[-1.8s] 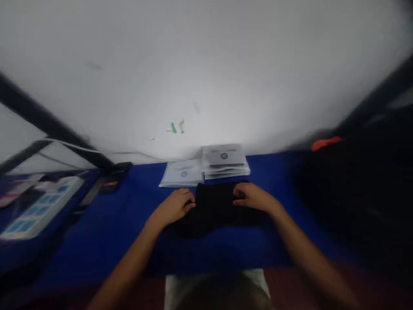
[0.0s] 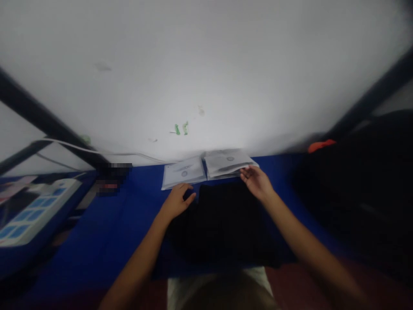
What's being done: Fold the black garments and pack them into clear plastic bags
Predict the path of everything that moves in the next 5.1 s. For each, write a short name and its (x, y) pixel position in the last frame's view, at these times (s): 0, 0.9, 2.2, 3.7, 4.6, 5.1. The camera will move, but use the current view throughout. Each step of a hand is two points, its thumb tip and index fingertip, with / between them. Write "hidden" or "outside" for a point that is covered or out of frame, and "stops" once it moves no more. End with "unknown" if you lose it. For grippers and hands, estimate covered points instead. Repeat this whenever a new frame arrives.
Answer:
clear Rockbros plastic bag: (230, 159) (225, 236) (214, 223) (181, 172) (183, 175) (183, 175)
black garment: hidden hidden (227, 208) (227, 218) (233, 219) (243, 221)
left hand: (195, 194)/(194, 190) (212, 197)/(213, 201) (203, 182)/(203, 189) (167, 169)/(165, 172) (226, 218)/(226, 199) (254, 228)/(241, 220)
right hand: (248, 166)/(250, 167) (216, 197)/(219, 200) (218, 222)/(212, 211) (234, 225)/(226, 216) (242, 211)/(234, 203) (243, 204)/(238, 198)

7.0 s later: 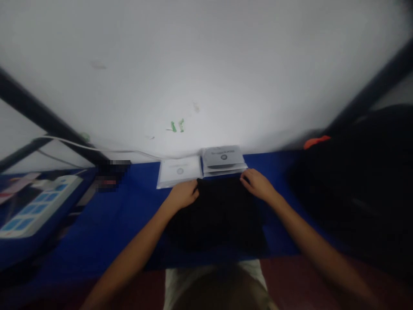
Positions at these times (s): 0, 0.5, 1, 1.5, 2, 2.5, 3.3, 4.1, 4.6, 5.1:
clear Rockbros plastic bag: (224, 157) (224, 157) (224, 157) (224, 157) (227, 163) (222, 222) (205, 214) (207, 217) (210, 210) (215, 176)
black garment: (218, 211) (217, 213) (218, 220) (185, 238) stops
black garment: hidden hidden hidden hidden hidden hidden hidden (221, 200) (223, 195) (237, 175)
left hand: (197, 190)/(196, 189) (203, 211)/(200, 204) (196, 236)/(198, 230) (195, 230)/(192, 227) (189, 221)/(187, 220) (204, 185)/(205, 185) (193, 177)/(190, 184) (196, 178)/(193, 186) (195, 178)/(195, 180) (209, 195)/(210, 195)
right hand: (242, 179)/(242, 181) (237, 202)/(237, 197) (254, 232)/(256, 232) (237, 172)/(234, 173) (240, 163)/(241, 164) (221, 192)/(222, 196) (213, 196)/(219, 204) (214, 208)/(212, 195) (211, 202)/(208, 195) (231, 172)/(232, 166)

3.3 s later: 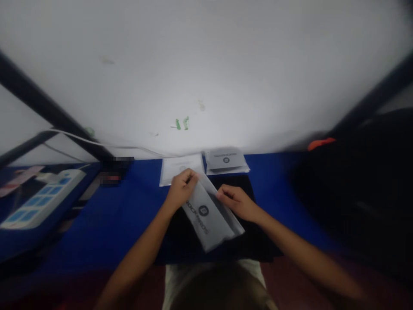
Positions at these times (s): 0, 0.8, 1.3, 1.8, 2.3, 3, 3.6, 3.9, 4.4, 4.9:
clear Rockbros plastic bag: (208, 212) (211, 215) (214, 207) (220, 174) (217, 169) (182, 165) stops
black garment: hidden (225, 199) (227, 194) (241, 174) (233, 182) (226, 204) (228, 205) (234, 204) (241, 207) (216, 206)
left hand: (197, 174)/(194, 182) (200, 176)/(197, 184) (199, 176)/(198, 178) (212, 193)/(213, 193) (210, 187)/(210, 188) (168, 166)/(164, 170) (219, 200)/(219, 186) (215, 201)/(219, 190) (233, 197)/(240, 192) (190, 188)/(197, 187)
right hand: (217, 194)/(223, 203) (217, 206)/(215, 194) (214, 200)/(211, 193) (235, 171)/(235, 165) (236, 172)/(237, 166) (235, 201)/(230, 191) (242, 207)/(231, 191) (245, 190)/(240, 183) (250, 182)/(241, 186) (240, 203)/(235, 192)

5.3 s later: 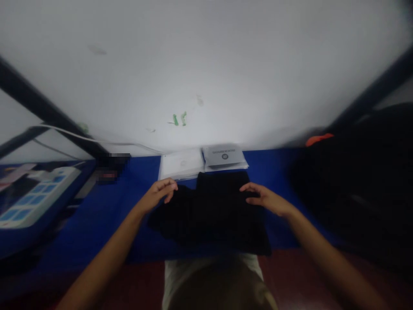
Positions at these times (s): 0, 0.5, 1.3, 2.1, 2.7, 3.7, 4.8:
clear Rockbros plastic bag: (225, 156) (225, 156) (225, 156) (225, 156) (225, 156) (230, 191) (204, 206)
black garment: (210, 213) (216, 212) (218, 210) (219, 213) (239, 235) stops
left hand: (176, 185)/(177, 191) (198, 218)/(205, 206) (201, 177)/(195, 178) (191, 238)/(196, 222) (204, 222)/(212, 217) (179, 172)/(182, 176) (186, 171)/(183, 181)
right hand: (247, 201)/(241, 191) (242, 220)/(236, 203) (243, 178)/(243, 179) (258, 231)/(253, 227) (245, 167)/(248, 170) (253, 156)/(255, 161) (228, 198)/(235, 199)

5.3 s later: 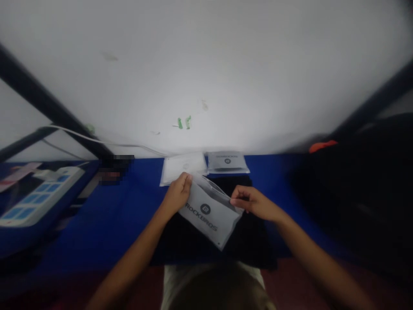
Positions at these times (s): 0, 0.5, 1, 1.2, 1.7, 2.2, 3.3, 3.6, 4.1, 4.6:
clear Rockbros plastic bag: (208, 212) (204, 207) (207, 213) (214, 213) (227, 175) (223, 171) (187, 165) stops
black garment: hidden hidden (226, 201) (228, 199) (244, 180) (232, 191) (226, 204) (234, 210) (244, 216) (231, 211)
left hand: (193, 177)/(191, 186) (188, 171)/(188, 177) (192, 172)/(188, 182) (200, 174)/(197, 183) (205, 187)/(204, 180) (209, 188)/(209, 191) (203, 176)/(199, 172) (219, 197)/(220, 185) (243, 215)/(237, 203) (220, 204)/(217, 206)
right hand: (230, 201)/(235, 203) (233, 209)/(238, 212) (229, 203)/(222, 197) (219, 207)/(214, 198) (234, 174)/(234, 173) (231, 176)/(231, 170) (234, 197)/(226, 189) (237, 193)/(230, 191) (240, 192)/(235, 192) (245, 194)/(238, 195)

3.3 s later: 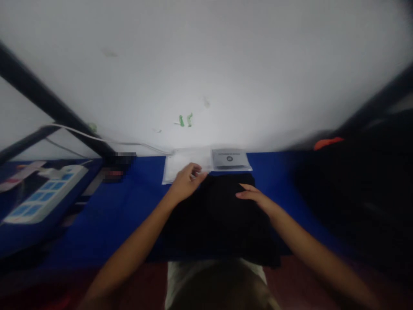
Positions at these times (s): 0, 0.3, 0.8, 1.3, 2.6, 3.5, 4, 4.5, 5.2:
black garment: (229, 202) (237, 208) (247, 214) (234, 209) (218, 214) (220, 212) (222, 214) (224, 222) (223, 219)
left hand: (205, 174)/(202, 170) (222, 195)/(223, 182) (246, 213)/(240, 201) (223, 202)/(220, 203) (187, 197)/(184, 179) (197, 182)/(194, 182) (204, 211)/(202, 206) (198, 250)/(195, 249) (209, 175)/(205, 179)
right hand: (237, 195)/(229, 187) (240, 191)/(232, 188) (243, 190)/(238, 190) (248, 192)/(241, 193) (253, 225)/(239, 204) (247, 180)/(245, 178) (246, 204)/(244, 200) (260, 231)/(253, 223) (250, 167)/(253, 169)

